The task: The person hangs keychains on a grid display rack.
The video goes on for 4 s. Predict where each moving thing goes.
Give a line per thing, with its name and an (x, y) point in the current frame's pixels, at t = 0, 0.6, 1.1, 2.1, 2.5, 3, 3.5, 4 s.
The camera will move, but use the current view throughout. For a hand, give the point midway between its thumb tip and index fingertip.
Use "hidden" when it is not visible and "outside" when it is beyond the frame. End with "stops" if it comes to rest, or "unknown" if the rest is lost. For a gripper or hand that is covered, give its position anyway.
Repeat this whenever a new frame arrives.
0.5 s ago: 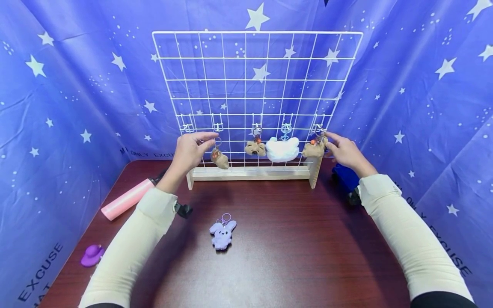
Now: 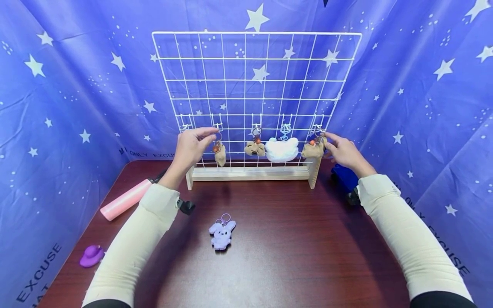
left hand: (220, 132) (220, 130) (215, 132) (222, 180) (230, 205) (231, 216) stops

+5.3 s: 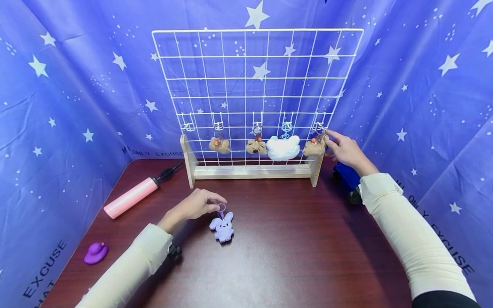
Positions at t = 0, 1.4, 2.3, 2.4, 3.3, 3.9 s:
purple bunny keychain: (223, 227) (208, 188) (197, 165) (196, 161) (192, 149) (191, 147)
left hand: (226, 206) (209, 174) (195, 146) (193, 143) (188, 127) (188, 127)

